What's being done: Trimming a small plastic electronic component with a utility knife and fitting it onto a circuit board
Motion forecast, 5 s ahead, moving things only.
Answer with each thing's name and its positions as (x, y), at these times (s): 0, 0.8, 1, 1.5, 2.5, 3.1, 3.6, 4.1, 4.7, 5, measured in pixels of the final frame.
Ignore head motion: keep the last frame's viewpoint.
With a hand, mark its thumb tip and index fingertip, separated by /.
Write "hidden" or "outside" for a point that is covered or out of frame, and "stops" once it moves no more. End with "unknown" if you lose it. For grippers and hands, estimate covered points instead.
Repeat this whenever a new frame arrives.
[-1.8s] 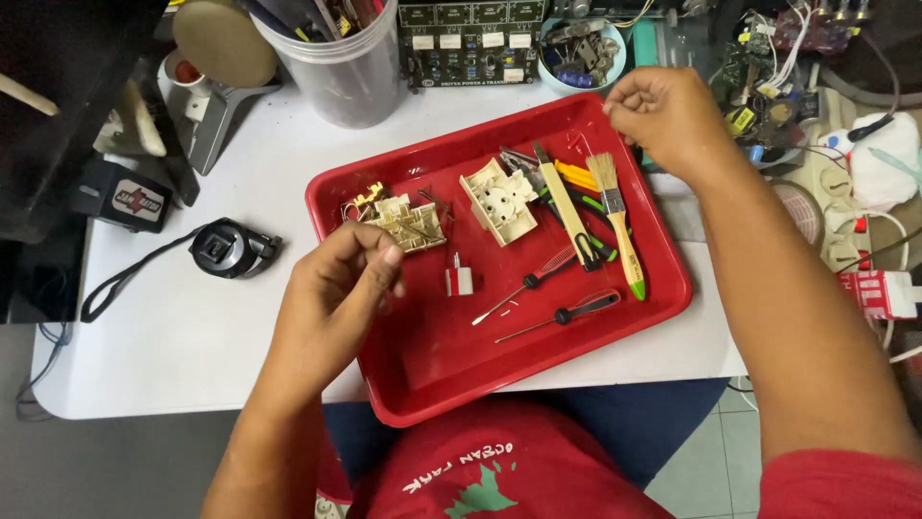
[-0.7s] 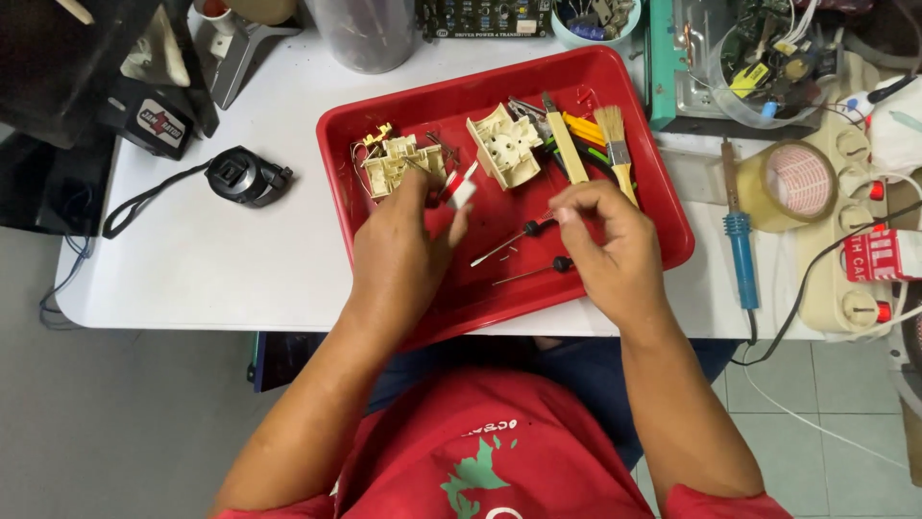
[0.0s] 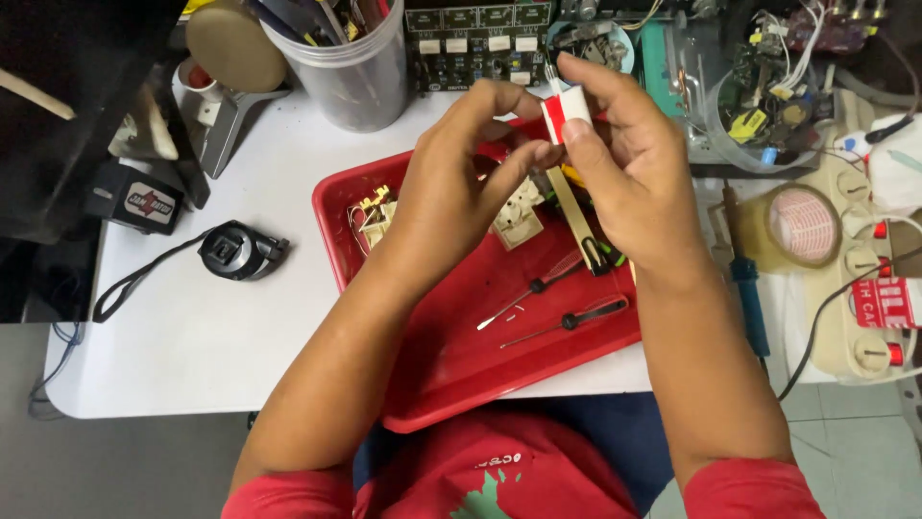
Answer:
white USB charger with red stripe: (566, 114) (564, 135) (561, 129) (569, 127) (573, 121) (569, 134) (558, 149) (547, 140) stops
left hand: (545, 145)/(534, 121) (541, 141)/(532, 139) (545, 146)/(529, 136) (543, 144)/(537, 133) (540, 141)/(542, 126) (541, 141)/(565, 134) (546, 146)/(550, 155) (523, 127)/(566, 138) (524, 132)/(557, 135) (525, 130)/(558, 129)
right hand: (567, 125)/(561, 63) (551, 169)/(558, 91) (556, 163)/(553, 92) (563, 160)/(557, 95) (570, 157)/(587, 100) (554, 141)/(580, 99) (531, 147)/(590, 83) (539, 165)/(565, 113) (533, 160)/(551, 118) (537, 156)/(552, 116)

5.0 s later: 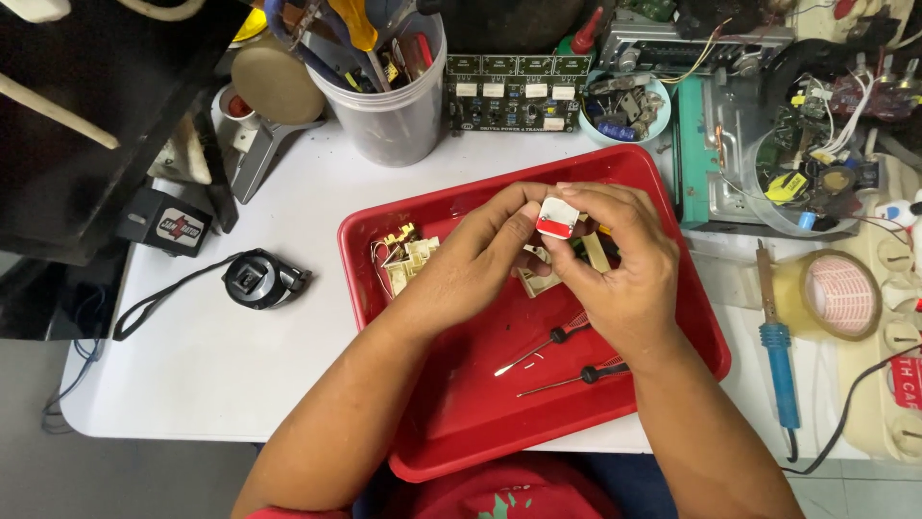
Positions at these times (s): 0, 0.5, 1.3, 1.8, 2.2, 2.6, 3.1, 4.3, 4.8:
white USB charger with red stripe: (558, 218) (572, 216) (574, 221) (576, 222) (567, 226) (575, 218) (566, 210) stops
short thin wire: hidden (522, 211) hidden hidden hidden hidden (508, 226) hidden hidden
left hand: (537, 207)/(569, 203) (544, 212)/(558, 184) (551, 217)/(562, 189) (551, 230)/(558, 196) (553, 237)/(550, 201) (567, 246)/(561, 186) (560, 215)/(566, 184) (537, 221)/(567, 183) (533, 203)/(570, 168)
right hand: (549, 226)/(564, 194) (563, 223)/(575, 184) (572, 221)/(572, 183) (571, 223)/(571, 182) (562, 222)/(561, 190) (564, 218)/(578, 184) (562, 230)/(590, 208) (547, 222)/(582, 212) (557, 228)/(566, 218)

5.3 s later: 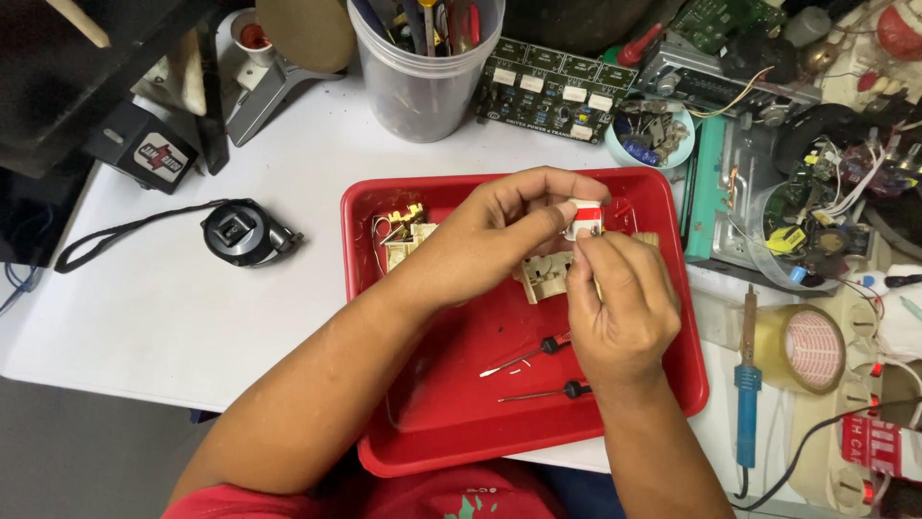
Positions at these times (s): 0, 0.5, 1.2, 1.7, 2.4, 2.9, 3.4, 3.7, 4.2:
white USB charger with red stripe: (583, 219) (579, 219) (580, 227) (588, 227) (587, 231) (602, 228) stops
left hand: (566, 215)/(600, 188) (562, 217)/(596, 190) (553, 221)/(593, 181) (556, 213)/(594, 178) (566, 206)/(589, 183) (566, 182)/(585, 174) (594, 229)/(601, 200) (588, 222)/(600, 202) (584, 216)/(601, 200)
right hand: (583, 241)/(580, 235) (582, 244)/(576, 234) (567, 244)/(608, 200) (563, 246)/(644, 193) (565, 247)/(641, 203) (577, 242)/(629, 210) (589, 237)/(622, 210) (591, 235)/(615, 209) (589, 245)/(677, 195)

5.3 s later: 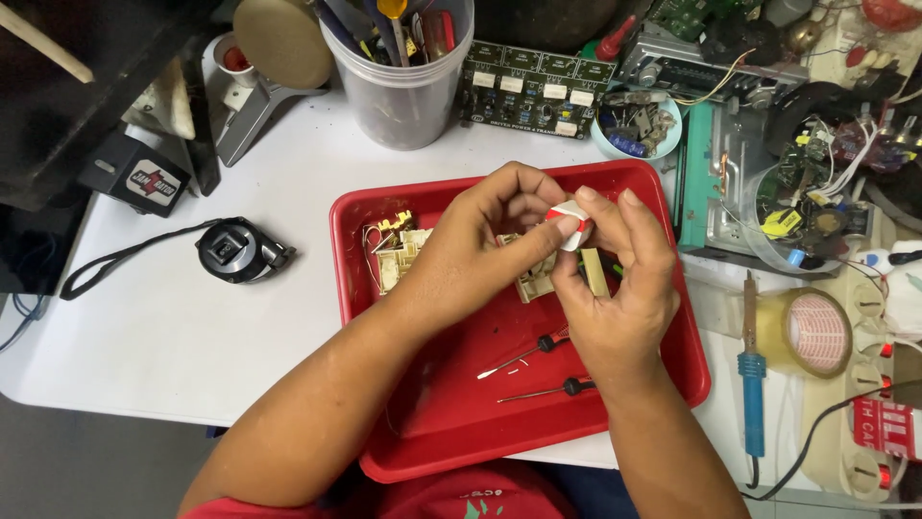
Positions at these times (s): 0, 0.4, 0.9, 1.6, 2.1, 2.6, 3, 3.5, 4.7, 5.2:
left hand: (566, 233)/(568, 204) (566, 218)/(574, 199) (566, 214)/(579, 202) (555, 221)/(578, 198) (563, 229)/(587, 189) (566, 228)/(581, 181) (568, 227)/(581, 180) (573, 228)/(585, 174) (567, 234)/(580, 182) (570, 230)/(591, 176)
right hand: (567, 235)/(632, 191) (559, 238)/(622, 194) (553, 237)/(624, 187) (556, 233)/(578, 202) (561, 233)/(592, 222) (562, 239)/(595, 228) (562, 236)/(596, 234) (564, 238)/(600, 227) (568, 235)/(599, 239) (570, 238)/(622, 214)

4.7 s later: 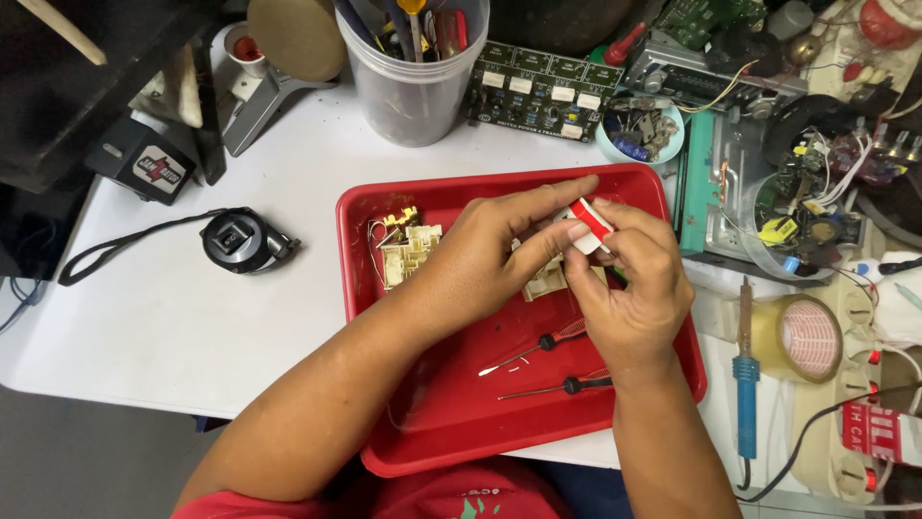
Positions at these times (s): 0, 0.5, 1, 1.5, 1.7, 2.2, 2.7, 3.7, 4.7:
right hand: (576, 234)/(607, 239) (578, 238)/(630, 215) (573, 232)/(618, 209) (568, 230)/(608, 207) (569, 230)/(607, 208) (569, 228)/(599, 206) (572, 228)/(599, 199) (569, 234)/(608, 199) (574, 233)/(607, 203)

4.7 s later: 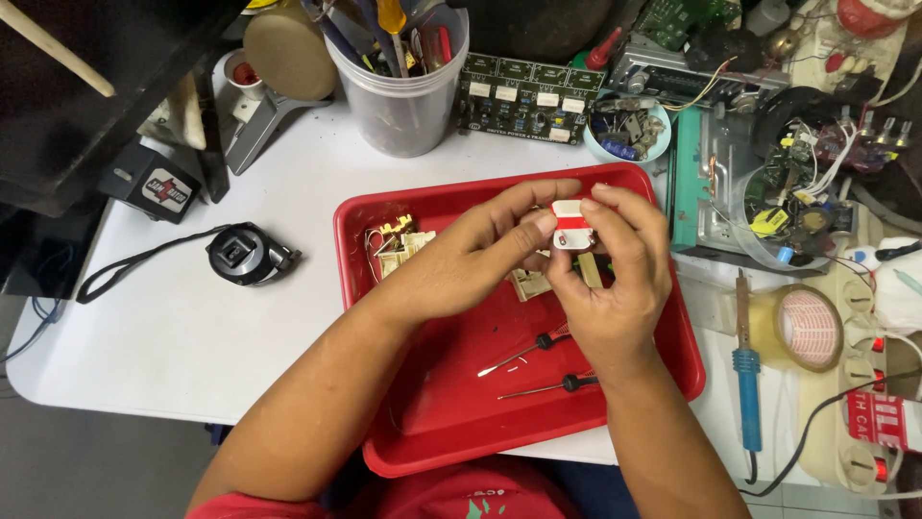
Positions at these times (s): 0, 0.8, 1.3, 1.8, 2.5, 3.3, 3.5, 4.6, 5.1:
white USB charger with red stripe: (572, 225) (574, 222) (574, 219) (570, 218) (562, 219) (553, 220) (568, 219) (575, 229) (573, 229)
left hand: (548, 221)/(582, 184) (554, 223)/(587, 180) (547, 216)/(585, 180) (548, 217)/(583, 180) (553, 230)/(565, 196) (545, 233)/(557, 200) (550, 224)/(576, 193) stops
right hand: (560, 232)/(588, 201) (566, 232)/(607, 213) (562, 235)/(595, 218) (564, 235)/(587, 220) (550, 243)/(585, 214) (545, 240)/(573, 214) (555, 236)/(594, 209) (554, 244)/(605, 207) (553, 247)/(605, 207)

